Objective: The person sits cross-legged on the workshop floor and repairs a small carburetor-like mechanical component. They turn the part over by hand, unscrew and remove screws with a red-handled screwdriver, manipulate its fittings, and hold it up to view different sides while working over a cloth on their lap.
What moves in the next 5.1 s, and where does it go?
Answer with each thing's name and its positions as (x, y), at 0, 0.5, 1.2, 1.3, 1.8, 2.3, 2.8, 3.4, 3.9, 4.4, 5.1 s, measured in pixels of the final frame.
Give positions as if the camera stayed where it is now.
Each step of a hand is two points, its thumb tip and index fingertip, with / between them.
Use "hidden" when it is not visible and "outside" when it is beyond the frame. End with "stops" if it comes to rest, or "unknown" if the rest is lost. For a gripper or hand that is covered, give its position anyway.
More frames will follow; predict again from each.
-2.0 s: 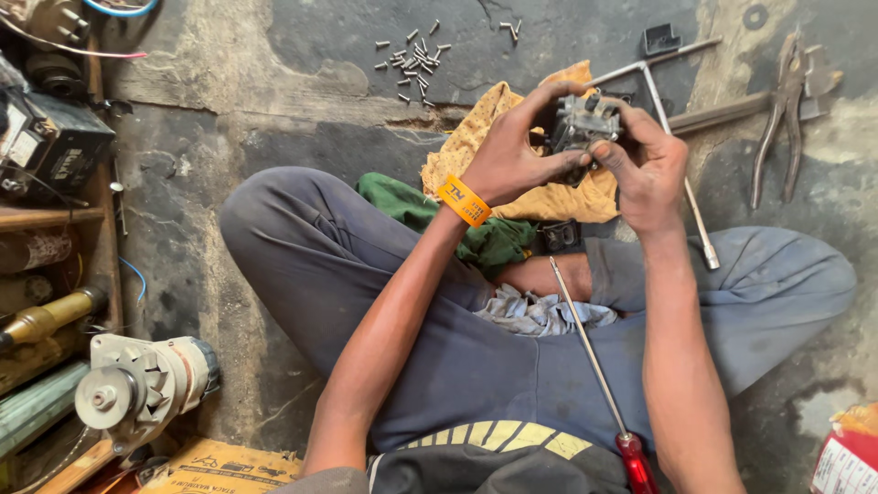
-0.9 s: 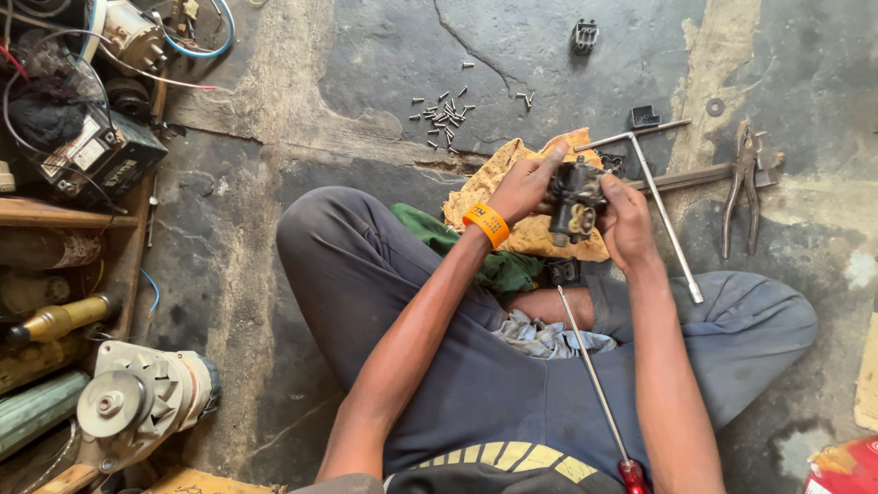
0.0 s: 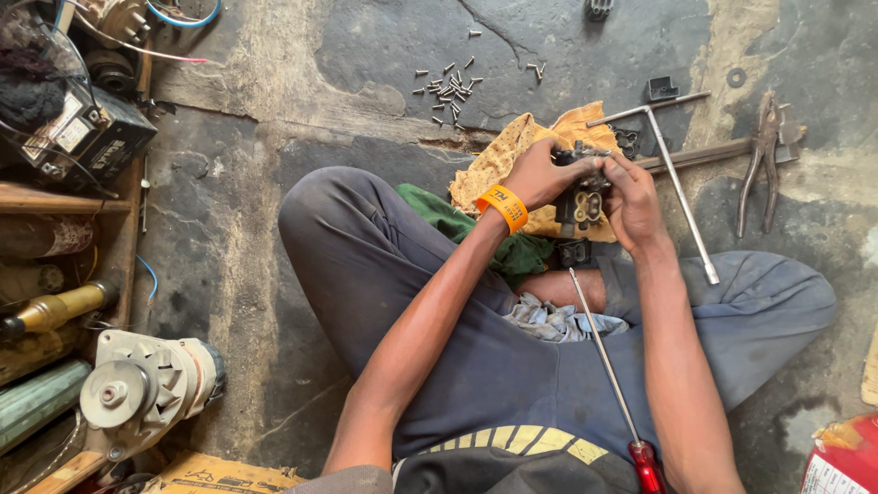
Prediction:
black and metal carburetor-like component: (582, 189) (577, 181) (581, 173) (584, 167) (663, 152) (673, 113) (531, 101) (309, 40) (346, 24) (498, 63) (570, 89)
small silver screw: hidden hidden hidden hidden hidden hidden hidden hidden hidden (512, 51) (605, 66)
left hand: (598, 163)/(564, 159) (594, 171)/(571, 152) (604, 174)/(576, 151) (605, 169)/(574, 144) (676, 164)/(649, 136) (657, 124)/(669, 96) (528, 76)/(527, 76) (270, 31)/(296, 21) (306, 11)/(332, 2) (471, 17)/(492, 32) (562, 45)/(562, 76)
right hand: (611, 162)/(595, 160) (604, 166)/(593, 153) (608, 170)/(600, 157) (615, 167)/(611, 150) (692, 157)/(691, 156) (690, 120)/(679, 127) (539, 92)/(531, 94) (394, 76)/(397, 70) (372, 41)/(372, 30) (516, 58)/(518, 50) (611, 66)/(613, 61)

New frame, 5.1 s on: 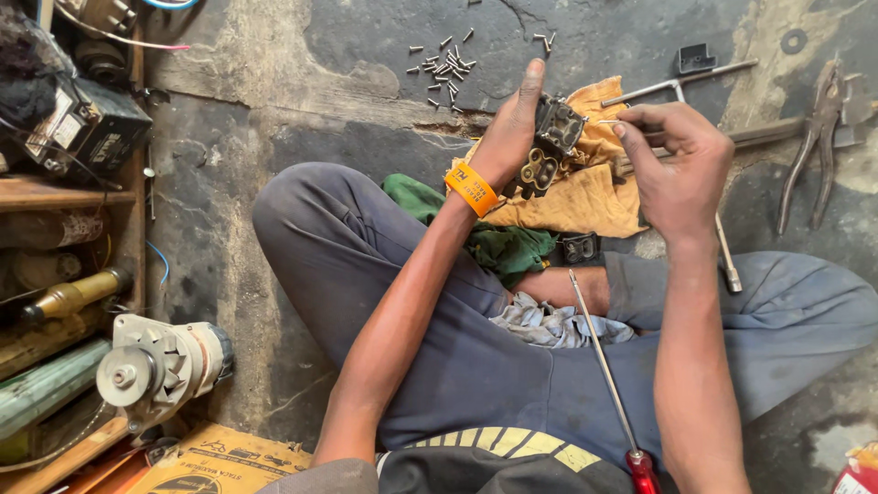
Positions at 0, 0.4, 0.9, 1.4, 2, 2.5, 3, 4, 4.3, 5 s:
black and metal carburetor-like component: (551, 143) (543, 146) (555, 153) (550, 140) (545, 144) (545, 146) (547, 149) (552, 162) (553, 161) (552, 153)
small silver screw: (606, 122) (591, 129) (616, 129) (588, 131) (566, 139) (562, 139) (566, 140) (567, 153) stops
left hand: (532, 70)/(542, 114) (521, 69)/(559, 126) (533, 63)/(599, 139) (526, 62)/(575, 108) (524, 73)/(560, 119) (526, 76)/(565, 120) (528, 80)/(551, 88) (540, 98)/(549, 106) (543, 96)/(554, 117) (539, 93)/(552, 108)
right hand: (618, 123)/(622, 112) (604, 131)/(607, 116) (629, 125)/(629, 117) (598, 133)/(605, 122) (575, 144)/(581, 133) (573, 145)/(575, 133) (578, 146)/(580, 128) (576, 156)/(578, 146) (577, 159)/(578, 143) (585, 138)/(590, 135)

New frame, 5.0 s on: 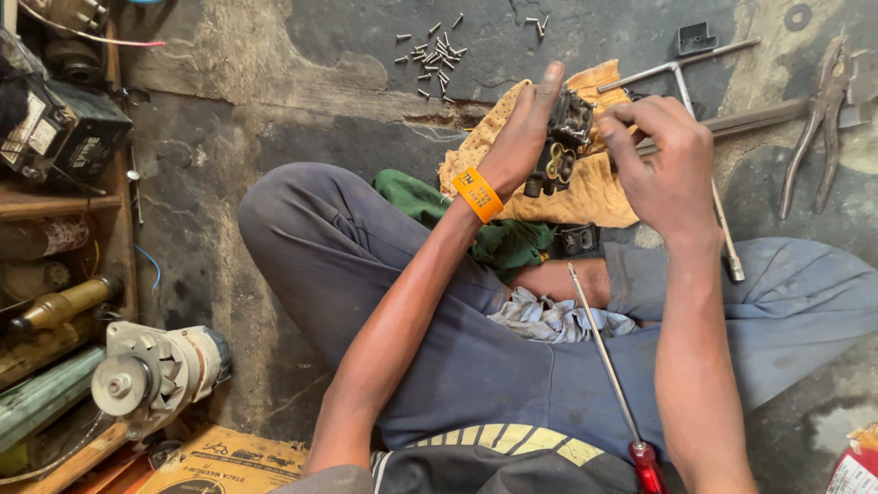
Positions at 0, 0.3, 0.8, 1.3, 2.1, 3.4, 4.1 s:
black and metal carburetor-like component: (562, 140) (567, 148) (558, 146) (560, 149) (560, 142) (579, 90) (498, 42)
left hand: (549, 76)/(560, 92) (558, 82)/(565, 105) (548, 75)/(556, 97) (551, 75)/(559, 106) (567, 83)/(553, 94) (564, 120)/(578, 66) (489, 54)/(463, 1)
right hand: (600, 124)/(606, 120) (591, 148)/(598, 135) (582, 148)/(587, 129) (593, 146)/(596, 129) (593, 137)/(595, 128) (597, 116)/(595, 137) (575, 109)/(572, 142)

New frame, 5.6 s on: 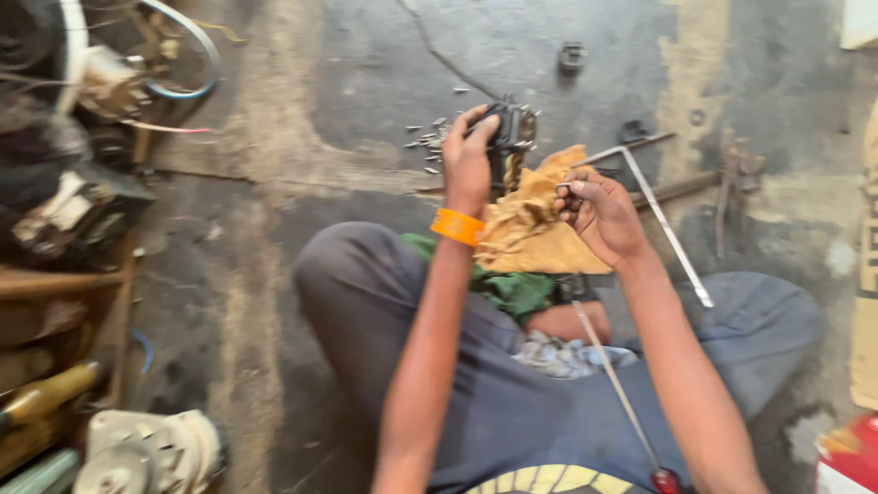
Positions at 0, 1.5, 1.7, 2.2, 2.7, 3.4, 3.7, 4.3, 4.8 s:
black and metal carburetor-like component: (509, 137) (635, 208) (636, 207) (662, 206) (681, 193) (676, 194) (682, 194) (688, 193) (693, 194)
left hand: (492, 116)/(493, 105) (636, 181)/(636, 180) (640, 180)/(638, 178) (660, 199)/(661, 174) (660, 217)/(673, 188) (656, 216)/(661, 197) (659, 214)/(661, 197) (663, 213)/(669, 197) (666, 211)/(676, 196)
right hand: (577, 185)/(570, 183) (699, 196)/(698, 187) (696, 191)/(694, 183) (707, 185)/(704, 188) (706, 187)/(688, 209) (704, 196)/(696, 200) (712, 189)/(692, 209) (700, 194)/(690, 212) (706, 199)/(698, 222)

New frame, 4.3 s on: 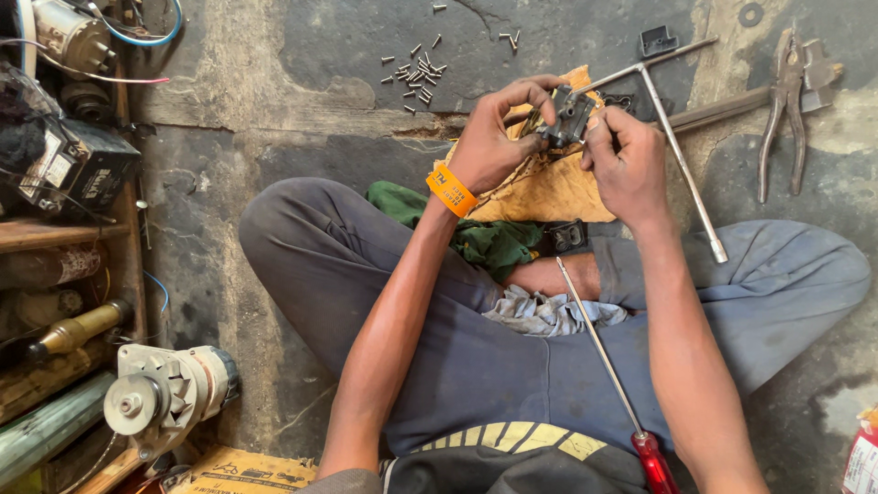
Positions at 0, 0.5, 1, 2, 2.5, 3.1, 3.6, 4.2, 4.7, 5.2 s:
black and metal carburetor-like component: (568, 118) (570, 119) (529, 90) (260, 67) (531, 148) (532, 143) stops
left hand: (543, 143)/(545, 124) (543, 141)/(549, 123) (530, 111)/(513, 81) (212, 33)/(230, 19) (526, 111)/(528, 110) (527, 104)/(527, 103) (534, 109)/(521, 100) (534, 107)/(516, 94) (538, 116)/(519, 97) (540, 117)/(522, 99)
right hand: (591, 119)/(587, 141) (595, 125)/(592, 152) (593, 102)/(584, 134) (345, 130)/(354, 116) (567, 144)/(571, 132) (564, 135)/(566, 123) (563, 129)/(563, 124) (565, 122)/(564, 117) (577, 119)/(563, 140) (574, 120)/(567, 145)

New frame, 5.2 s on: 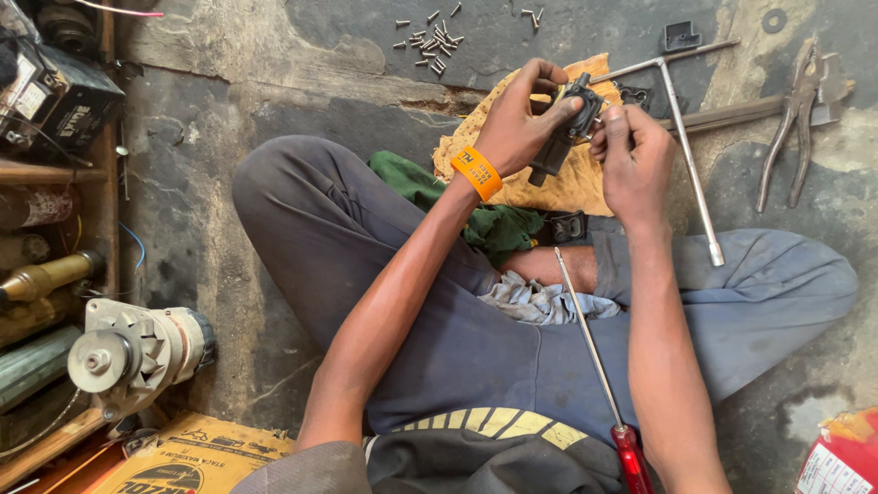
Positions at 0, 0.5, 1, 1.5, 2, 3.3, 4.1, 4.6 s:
black and metal carburetor-like component: (568, 125) (569, 125) (563, 120) (559, 124) (552, 112) (504, 145) (481, 113) (477, 114)
red-handled screwdriver: (601, 372) (601, 372) (601, 372) (601, 372) (601, 372) (582, 368) (578, 229) (589, 227)
left hand: (576, 102)/(559, 83) (578, 103)/(562, 82) (574, 104)/(557, 81) (568, 96)/(551, 81) (559, 95)/(549, 75) (527, 155)/(512, 121) (490, 121)/(487, 101) (488, 120)/(490, 111)
right hand: (609, 108)/(598, 132) (603, 109)/(596, 135) (593, 116)/(586, 133) (587, 117)/(586, 125) (574, 116)/(576, 126) (556, 404)/(567, 393) (552, 287)/(551, 246) (562, 312)/(567, 266)

